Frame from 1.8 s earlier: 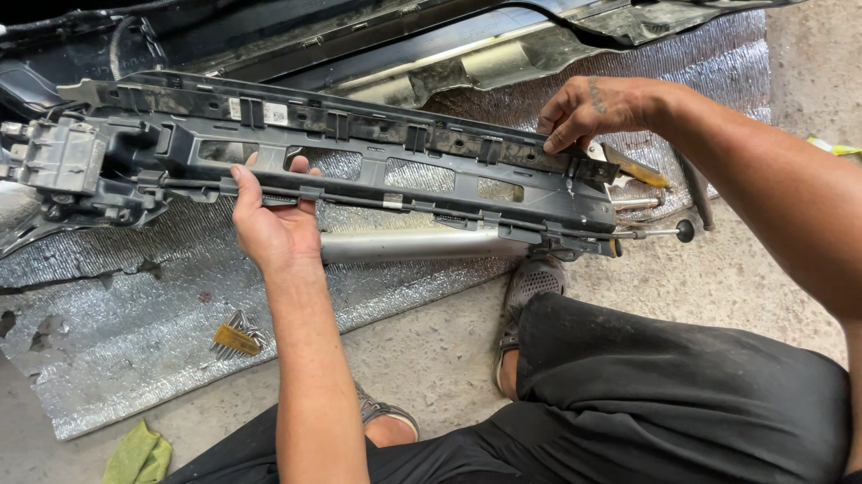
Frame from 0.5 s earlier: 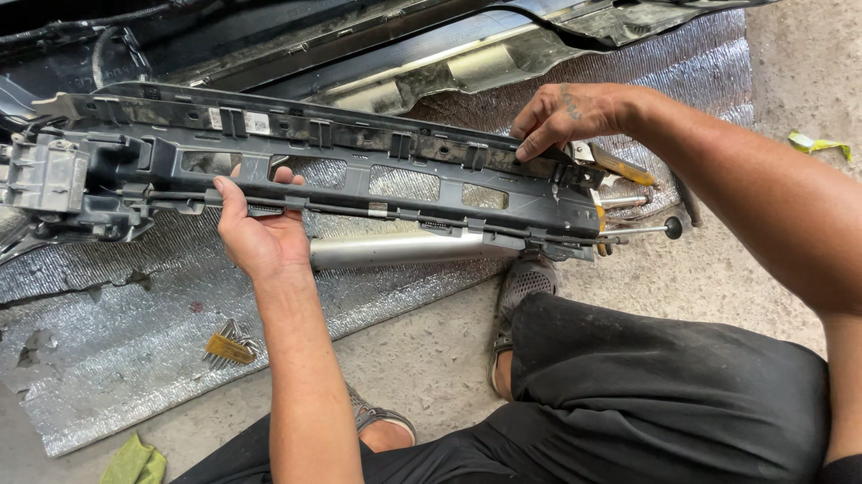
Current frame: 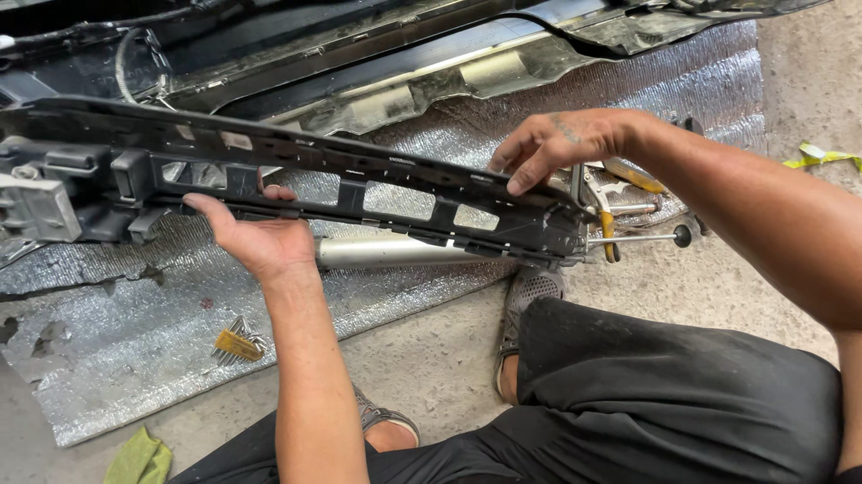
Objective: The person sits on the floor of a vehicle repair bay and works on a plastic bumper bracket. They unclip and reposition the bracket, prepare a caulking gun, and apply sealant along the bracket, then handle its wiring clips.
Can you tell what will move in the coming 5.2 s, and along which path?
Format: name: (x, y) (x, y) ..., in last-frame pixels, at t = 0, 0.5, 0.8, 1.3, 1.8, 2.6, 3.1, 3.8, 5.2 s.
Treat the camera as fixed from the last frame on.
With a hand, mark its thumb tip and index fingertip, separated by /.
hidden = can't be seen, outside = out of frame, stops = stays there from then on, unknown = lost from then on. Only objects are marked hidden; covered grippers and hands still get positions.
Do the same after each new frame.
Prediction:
long black plastic bumper bracket: (307, 181) (282, 242) (287, 251) (308, 254) (301, 262) (284, 260) (290, 257) (293, 250) (317, 235)
left hand: (183, 197)/(225, 166) (189, 212)/(211, 198) (196, 215)/(209, 200) (202, 216)/(215, 191) (162, 221)/(211, 192) (165, 232)/(204, 194) (162, 220)/(205, 195) (170, 216)/(210, 187) (188, 217)/(223, 181)
right hand: (513, 195)/(493, 189) (496, 299)/(467, 249) (490, 301)/(462, 251) (493, 277)/(482, 252) (476, 276)/(456, 241) (445, 275)/(431, 244) (472, 227)/(471, 225) (507, 197)/(505, 198) (473, 263)/(430, 191)

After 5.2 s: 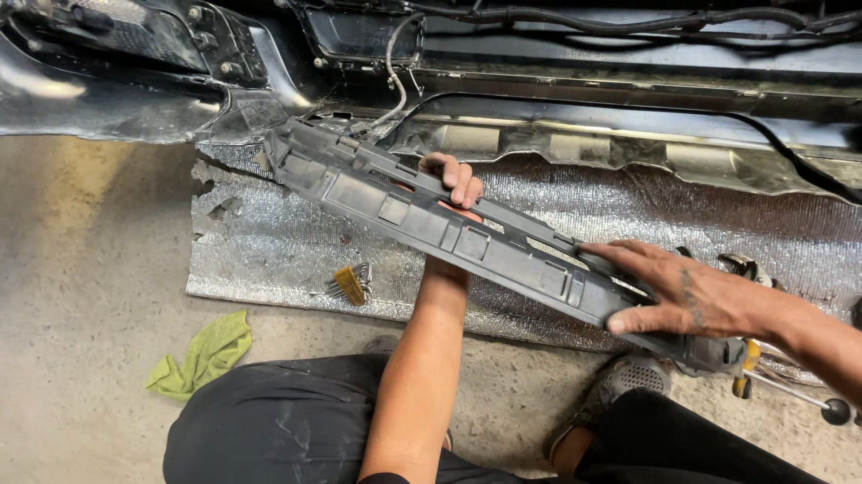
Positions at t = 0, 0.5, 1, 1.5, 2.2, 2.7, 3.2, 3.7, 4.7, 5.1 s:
long black plastic bumper bracket: (485, 235) (497, 229) (533, 197) (564, 189) (534, 201) (565, 197) (641, 137) (634, 113) (609, 114) (612, 108)
left hand: (396, 173)/(440, 158) (409, 162)/(448, 159) (435, 129)/(475, 114) (475, 139)/(519, 131) (455, 167)/(485, 148) (484, 180)/(512, 178) (473, 181)/(489, 173) (491, 170)/(498, 175) (638, 264)/(626, 261) (501, 279)/(532, 262)
right hand: (620, 329)/(591, 244) (589, 336)/(575, 245) (628, 284)/(626, 211) (664, 256)/(666, 191) (662, 239)/(658, 199) (699, 227)/(678, 191) (711, 211)/(715, 149) (702, 178)/(706, 121) (711, 172)/(702, 119) (640, 329)/(622, 300)

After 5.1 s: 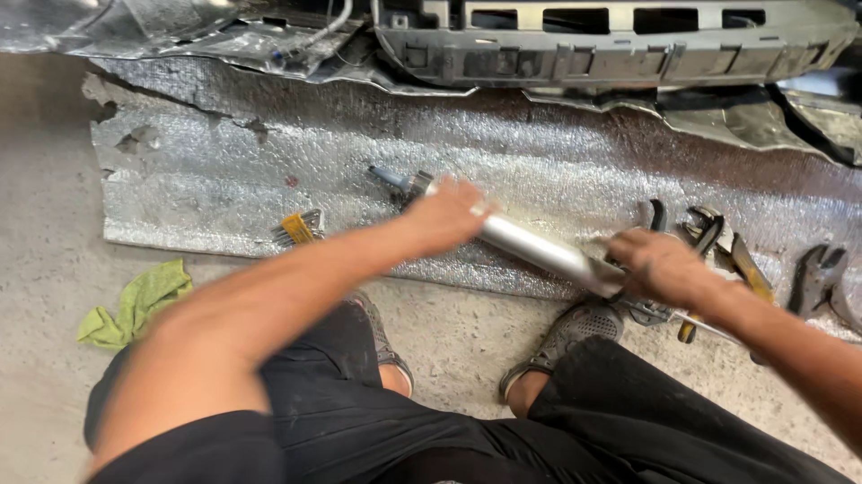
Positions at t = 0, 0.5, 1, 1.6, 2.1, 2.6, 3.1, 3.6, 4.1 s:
silver caulking gun: (525, 242) (504, 232) (537, 228) (566, 253) (573, 242) (584, 257) (581, 245) stops
left hand: (466, 222)/(499, 203) (376, 180)/(376, 186) (384, 146)/(387, 161) (406, 153)/(405, 165) (410, 102)/(414, 121) (423, 157)/(399, 180) (419, 123)/(404, 147) (424, 102)/(445, 102) (411, 69)/(422, 83)
right hand: (601, 274)/(587, 245) (558, 280)/(549, 236) (590, 282)/(584, 249) (619, 303)/(610, 262) (608, 297)/(613, 249) (626, 300)/(626, 250) (626, 295)/(633, 242) (612, 308)/(620, 264) (613, 299)/(621, 260)

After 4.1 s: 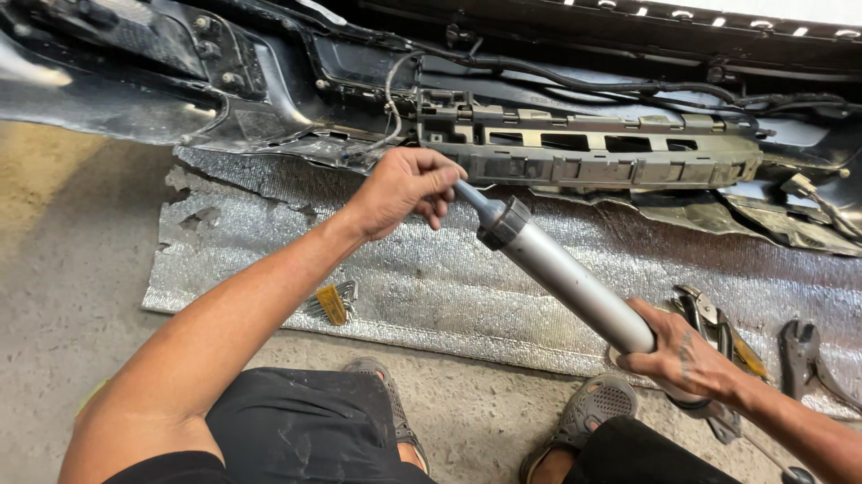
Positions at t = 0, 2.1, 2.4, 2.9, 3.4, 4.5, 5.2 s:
silver caulking gun: (586, 293) (677, 247) (732, 284) (551, 247) (393, 284) (362, 295) (373, 294)
small dark nozzle plug: hidden hidden hidden hidden (602, 290) (581, 317) (590, 312)
left hand: (452, 171)/(459, 181) (777, 146)/(815, 22) outside (562, 301)/(596, 201) (456, 307)/(482, 259) (444, 320)/(477, 278) (443, 325)/(473, 274)
right hand: (618, 364)/(619, 331) (657, 342)/(581, 239) (664, 348)/(592, 228) (672, 239)/(650, 237) (617, 296)/(595, 278) (588, 320)/(572, 316) (596, 319)/(577, 313)

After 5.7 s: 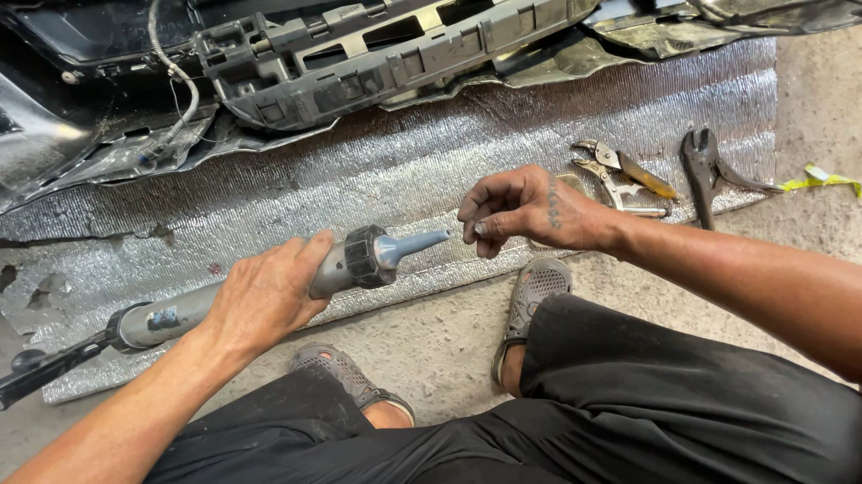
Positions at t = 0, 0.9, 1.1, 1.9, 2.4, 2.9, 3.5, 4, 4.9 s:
silver caulking gun: (236, 298) (234, 295) (238, 289) (290, 251) (278, 268) (281, 274) (279, 273) (275, 274) (290, 262)
small dark nozzle plug: (478, 229) (477, 224) (486, 222) (692, 166) (770, 145) (762, 153) stops
left hand: (323, 301)/(330, 234) (323, 287)/(323, 250) (310, 287)/(309, 255) (321, 264)/(311, 231) (308, 283)/(296, 250) (310, 288)/(301, 257) (302, 290)/(296, 253) (306, 292)/(295, 259) (320, 280)/(305, 245)
right hand: (479, 227)/(464, 225) (490, 221)/(476, 220) (494, 221)/(488, 212) (757, 148)/(772, 183) (762, 171)/(758, 184) (720, 215)/(739, 218) (743, 207)/(741, 239) (759, 198)/(761, 210) (687, 207)/(679, 217)

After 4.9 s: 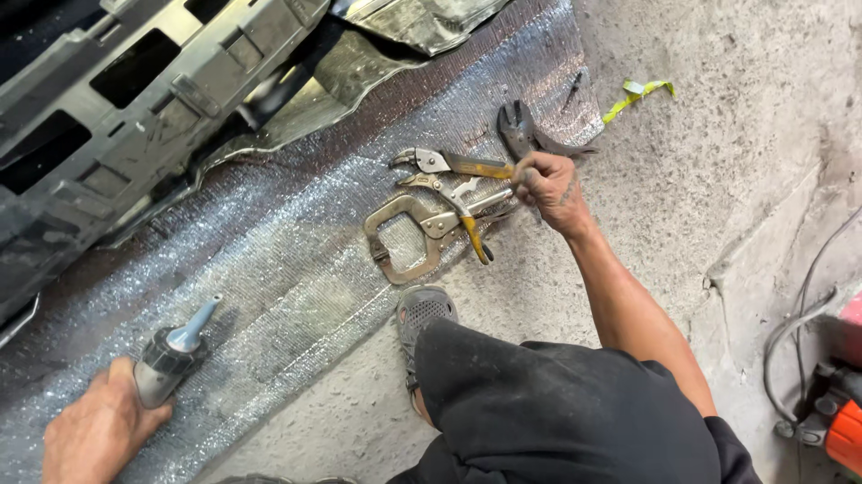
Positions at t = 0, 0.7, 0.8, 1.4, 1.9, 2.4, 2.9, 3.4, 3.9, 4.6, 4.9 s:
silver caulking gun: (114, 417) (112, 425) (112, 426) (107, 427) outside outside outside outside (78, 472) hidden hidden
dark steel locking pliers: (521, 137) (521, 137) (521, 137) (536, 139) (524, 155) stops
left hand: (170, 410)/(127, 382) (176, 408)/(134, 378) (175, 409)/(134, 380) (180, 401)/(138, 368) (184, 383)/(137, 348) (326, 332)/(332, 334) (313, 322)/(339, 318) (341, 290)/(337, 301) (161, 413)/(119, 391) unknown
right hand: (521, 171)/(518, 182) (441, 112)/(452, 117) (438, 111)/(448, 101) (454, 141)/(466, 147) (396, 241)/(396, 239) (331, 317)/(361, 305) (349, 320)/(361, 305) (359, 297)/(357, 291) (345, 293)/(341, 291) (341, 391)/(326, 372) (361, 346)/(306, 315)

